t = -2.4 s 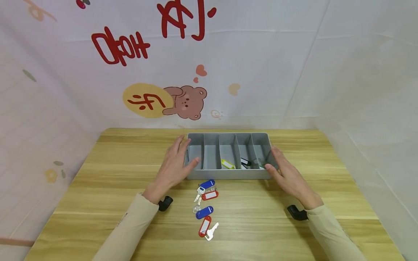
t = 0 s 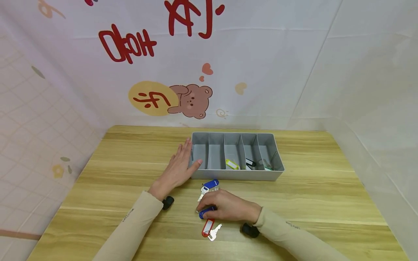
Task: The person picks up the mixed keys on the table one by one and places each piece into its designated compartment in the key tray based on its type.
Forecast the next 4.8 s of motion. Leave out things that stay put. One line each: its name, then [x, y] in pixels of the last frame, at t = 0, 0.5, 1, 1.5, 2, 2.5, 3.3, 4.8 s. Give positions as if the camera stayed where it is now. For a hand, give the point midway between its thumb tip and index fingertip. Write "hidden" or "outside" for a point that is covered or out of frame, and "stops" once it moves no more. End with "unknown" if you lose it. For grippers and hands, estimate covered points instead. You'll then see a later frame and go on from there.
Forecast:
key with blue tag: [206, 212] [204, 214] [207, 213] [207, 202] [216, 187] [217, 174] [218, 157] [217, 160]
right hand: [200, 216] [201, 216] [202, 210] [208, 198] [215, 182] [219, 169] [219, 152] [216, 150]

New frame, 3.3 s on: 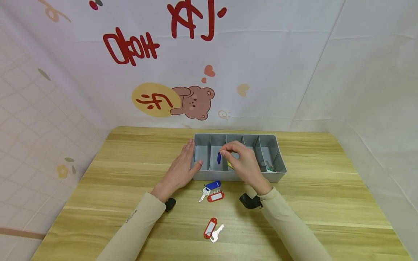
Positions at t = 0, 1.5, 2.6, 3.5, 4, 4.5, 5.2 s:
right hand: [221, 154] [218, 151] [220, 172] [213, 206] [207, 225] [203, 236] [207, 235]

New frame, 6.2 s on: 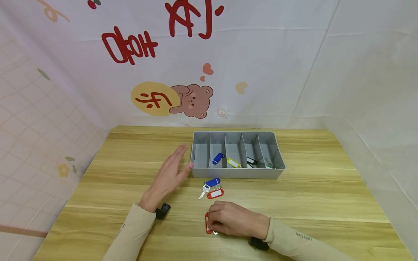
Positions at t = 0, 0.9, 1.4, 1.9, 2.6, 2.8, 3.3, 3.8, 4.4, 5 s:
key with red tag: [208, 225] [210, 207] [206, 186] [206, 162] [203, 149] [202, 150] [203, 153] [205, 162] stops
right hand: [211, 230] [213, 213] [211, 190] [209, 167] [205, 151] [203, 151] [204, 154] [207, 151] [227, 157] [259, 155]

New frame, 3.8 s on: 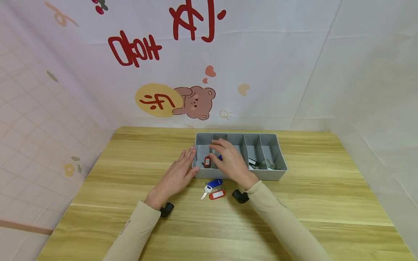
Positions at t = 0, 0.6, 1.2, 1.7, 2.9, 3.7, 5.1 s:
left hand: [197, 159] [197, 159] [197, 160] [195, 163] [209, 189] [208, 190] [207, 193]
right hand: [209, 152] [229, 158] [260, 156] [276, 155] unknown

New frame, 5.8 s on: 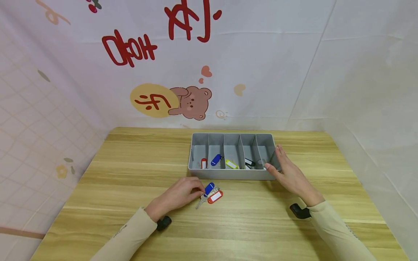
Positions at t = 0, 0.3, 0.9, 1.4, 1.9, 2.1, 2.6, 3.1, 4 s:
key with blue tag: [208, 191] [205, 190] [202, 195] [206, 188] [210, 177] [213, 174] [217, 165] [216, 162] [215, 161]
left hand: [204, 195] [203, 193] [205, 190] [208, 184] [213, 171] [216, 167] [220, 157] stops

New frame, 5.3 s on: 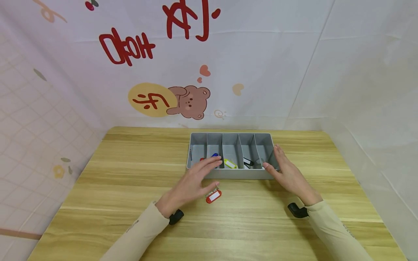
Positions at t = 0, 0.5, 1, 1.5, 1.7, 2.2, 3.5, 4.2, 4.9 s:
left hand: [221, 174] [224, 186] [225, 195] [223, 193] [222, 194] [217, 195] [215, 197] [214, 197] [211, 189]

